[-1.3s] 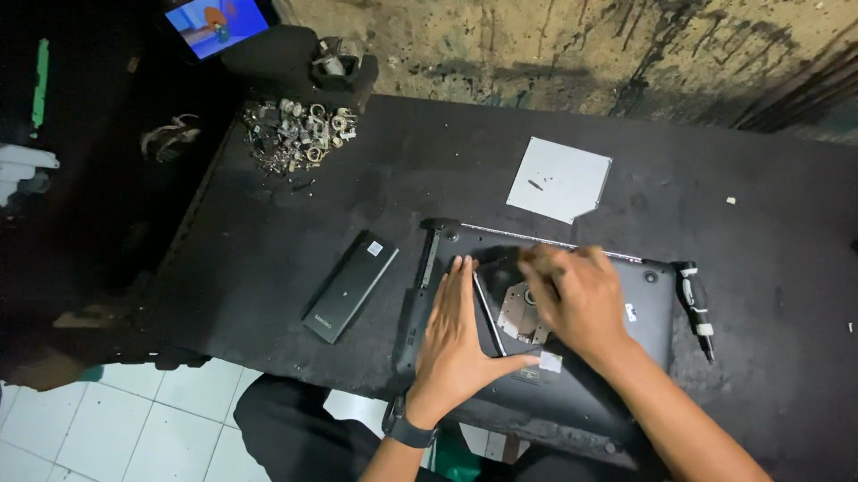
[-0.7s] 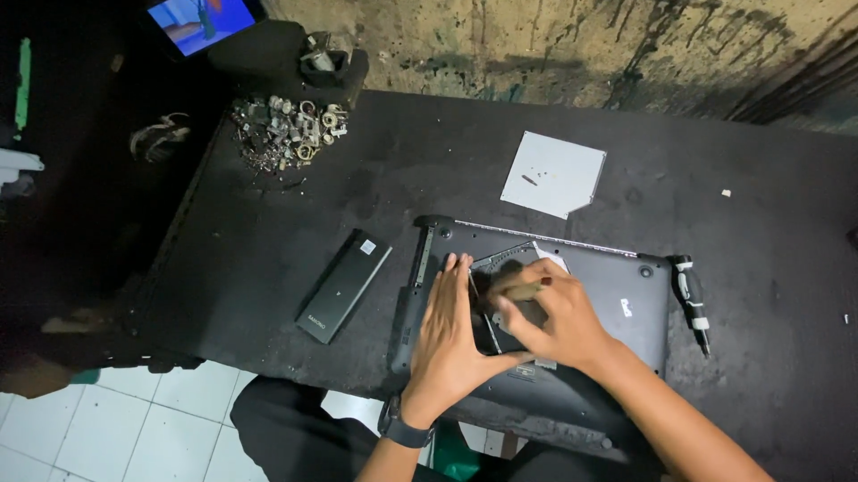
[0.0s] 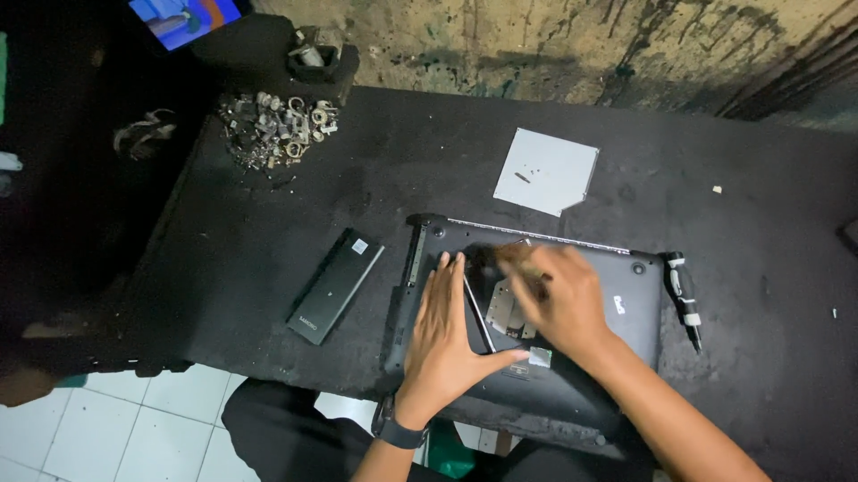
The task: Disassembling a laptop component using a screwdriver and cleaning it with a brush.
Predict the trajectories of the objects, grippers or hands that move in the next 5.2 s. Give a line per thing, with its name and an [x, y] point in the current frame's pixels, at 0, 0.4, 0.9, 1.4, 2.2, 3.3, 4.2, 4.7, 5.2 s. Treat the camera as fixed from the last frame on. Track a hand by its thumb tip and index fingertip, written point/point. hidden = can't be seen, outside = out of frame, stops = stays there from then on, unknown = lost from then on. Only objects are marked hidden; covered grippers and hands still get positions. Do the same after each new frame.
wooden-handled paintbrush: [516, 269] [555, 247] [567, 253] [543, 269] [551, 272] [557, 259] [524, 269] [525, 279] [543, 272]
right hand: [510, 267]/[522, 278] [544, 246]/[548, 246] [568, 258]/[577, 274] [525, 264]/[542, 267] [536, 272]/[555, 291] [559, 267]/[569, 280] [511, 269]/[507, 253] [527, 279]/[512, 294] [522, 268]/[510, 265]

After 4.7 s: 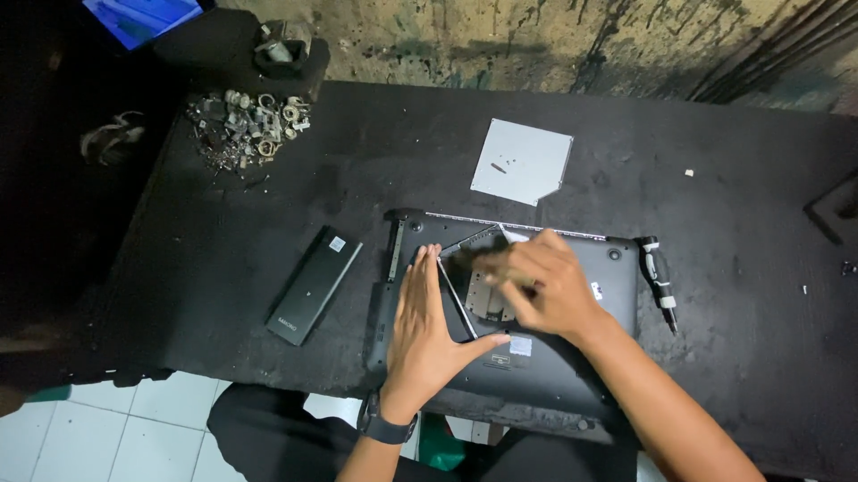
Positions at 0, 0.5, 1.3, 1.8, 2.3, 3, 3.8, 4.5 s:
wooden-handled paintbrush: [501, 272] [518, 264] [525, 256] [519, 281] [537, 268] [512, 290] [557, 251] [526, 250]
left hand: [508, 341]/[433, 252] [507, 342]/[434, 251] [509, 339]/[438, 249] [507, 340]/[436, 251] [508, 337]/[439, 250] [507, 337]/[441, 250] [506, 334]/[439, 249] [500, 324]/[434, 247]
right hand: [503, 272]/[489, 288] [497, 261]/[485, 259] [508, 253]/[508, 270] [500, 280]/[530, 298] [514, 267]/[522, 285] [486, 294]/[502, 302] [547, 244]/[535, 234] [506, 289]/[506, 289]

